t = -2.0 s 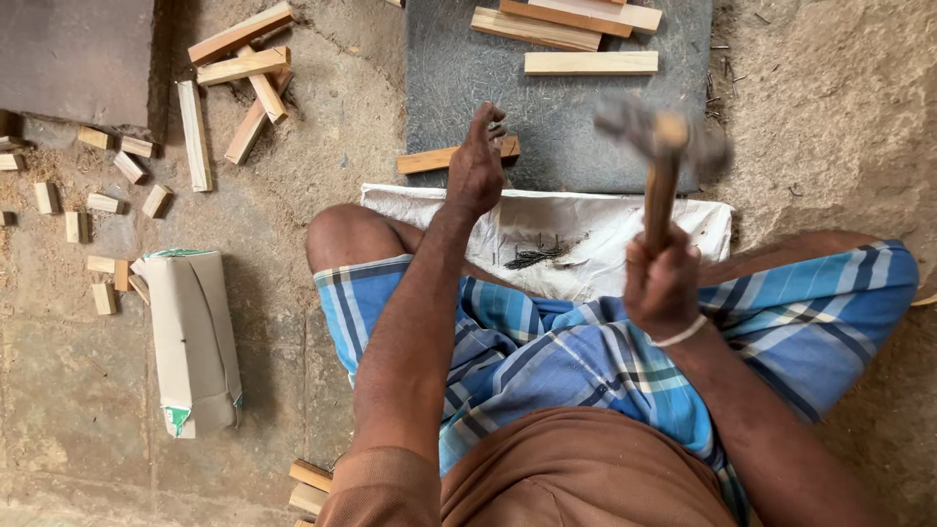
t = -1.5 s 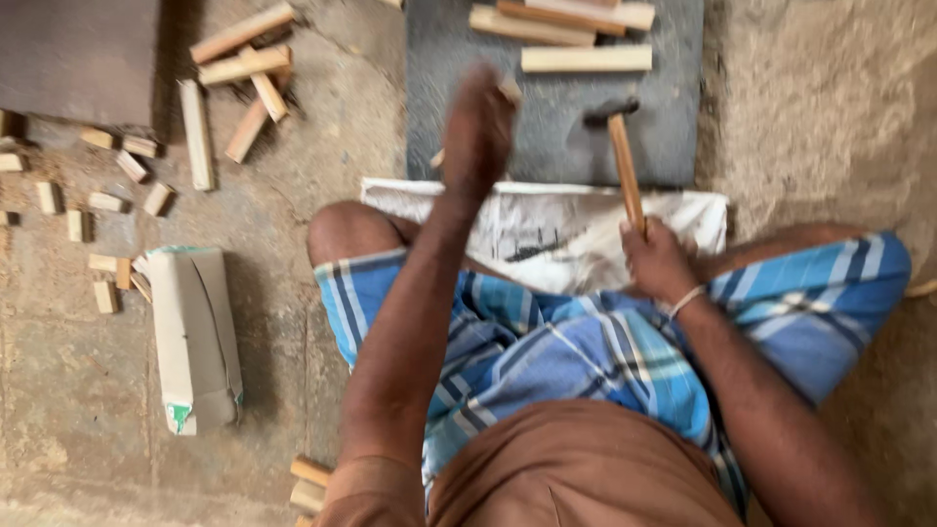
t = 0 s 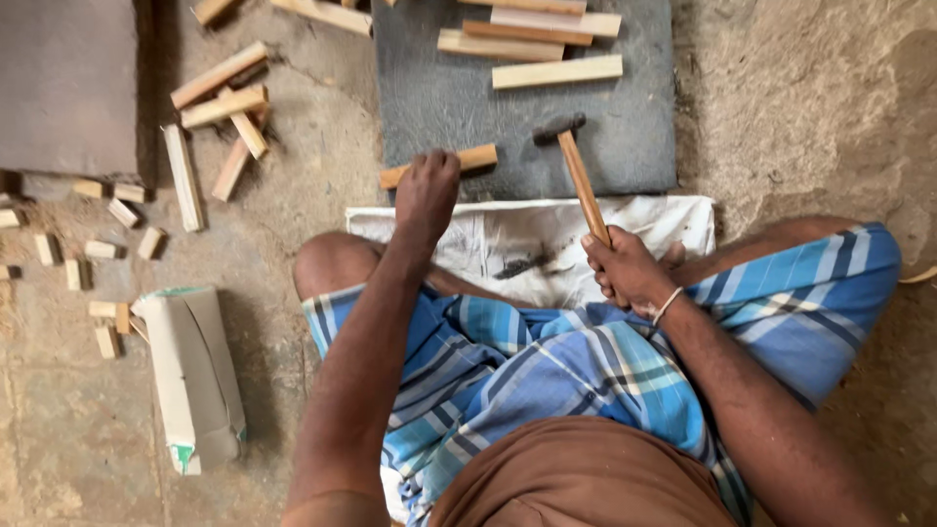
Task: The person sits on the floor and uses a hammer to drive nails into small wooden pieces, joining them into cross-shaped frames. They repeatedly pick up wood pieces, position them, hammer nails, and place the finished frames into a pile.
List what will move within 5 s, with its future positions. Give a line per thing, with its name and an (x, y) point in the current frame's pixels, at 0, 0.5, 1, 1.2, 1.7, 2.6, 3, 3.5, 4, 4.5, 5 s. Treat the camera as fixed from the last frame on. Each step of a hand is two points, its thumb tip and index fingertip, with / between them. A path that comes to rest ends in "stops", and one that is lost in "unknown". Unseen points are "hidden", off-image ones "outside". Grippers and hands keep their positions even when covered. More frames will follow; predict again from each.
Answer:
wooden-handled hammer: (581, 181) (568, 168) (587, 155) (560, 177) (606, 231) (606, 231) (587, 162) (592, 179) (588, 186) (584, 168) (587, 181)
orange-brown wooden strip: (438, 167) (438, 171) (437, 171) (438, 172) (301, 150) (267, 158) stops
pale cream wooden strip: (556, 72) (556, 72) (556, 72) (556, 72) (556, 72) (465, 156) (448, 151) (448, 151) (445, 153) (445, 158) (444, 150)
left hand: (447, 172)/(453, 156) (494, 159)/(484, 134) (496, 168)/(476, 125) (492, 168)/(477, 128) (424, 177)/(422, 154) (531, 275)/(549, 258) (526, 256)/(540, 247) (481, 162)/(478, 156) (494, 139)/(498, 116) (504, 149)/(497, 121) (500, 235)/(499, 233)
right hand: (584, 239)/(586, 251) (589, 240)/(603, 242) (609, 243)/(623, 219) (589, 243)/(604, 225) (622, 172)/(636, 137) (510, 141)/(497, 136) (555, 169)/(566, 151) (602, 250)/(601, 238) (599, 235)/(590, 240) (598, 229)/(600, 246) (589, 232)/(595, 250)

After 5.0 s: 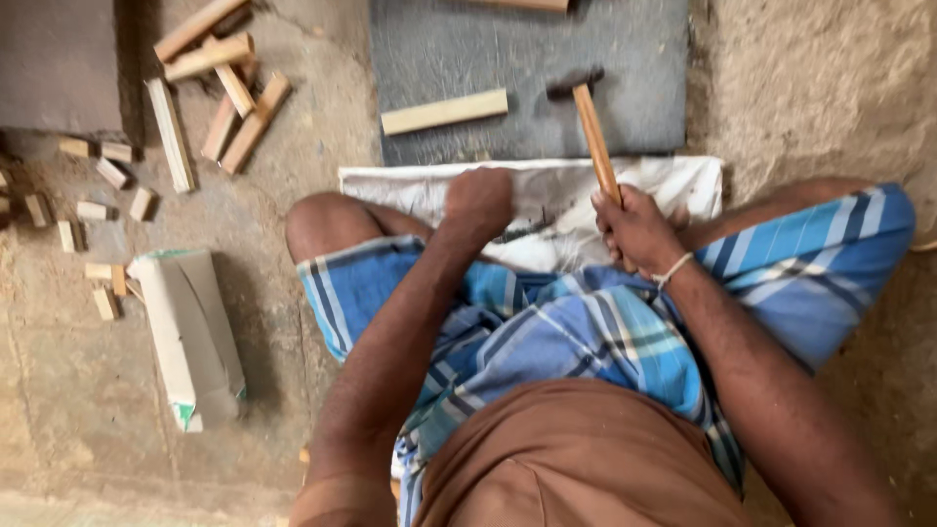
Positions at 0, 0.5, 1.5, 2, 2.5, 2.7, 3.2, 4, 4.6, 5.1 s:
wooden-handled hammer: (594, 139) (590, 132) (593, 132) (608, 136) (591, 133) (593, 141) (578, 119) (567, 116) (649, 167) (648, 168)
left hand: (502, 199)/(501, 198) (552, 206)/(553, 199) (537, 208)/(543, 195) (519, 179)/(520, 162) (484, 122)/(479, 91) (496, 90)/(497, 67) (499, 99)/(497, 82) (489, 113)/(491, 79) unknown
right hand: (594, 195)/(600, 215) (594, 190)/(602, 205) (578, 189)/(586, 200) (572, 187)/(582, 197) (591, 199)/(579, 190) (594, 199)/(588, 204) (594, 198)/(609, 186) (603, 218)/(596, 179) (588, 193)/(594, 206) (588, 198)/(595, 206)

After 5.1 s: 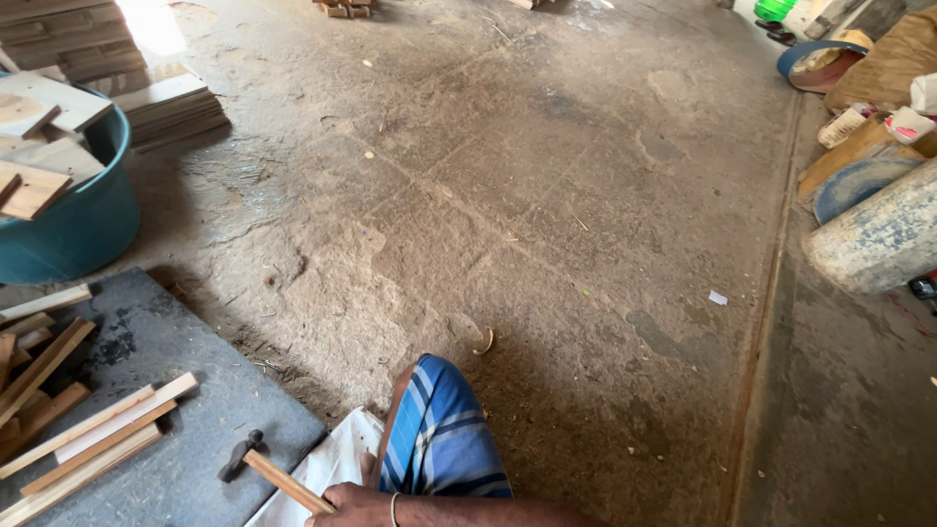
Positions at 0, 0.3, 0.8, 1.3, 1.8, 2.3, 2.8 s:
wooden-handled hammer: (284, 482) (285, 483) (260, 493) (246, 507) (247, 507) outside (214, 508)
right hand: outside/(306, 521) (286, 524)/(302, 522) (294, 519)/(305, 522) outside outside outside/(288, 518) (286, 521)/(300, 502)

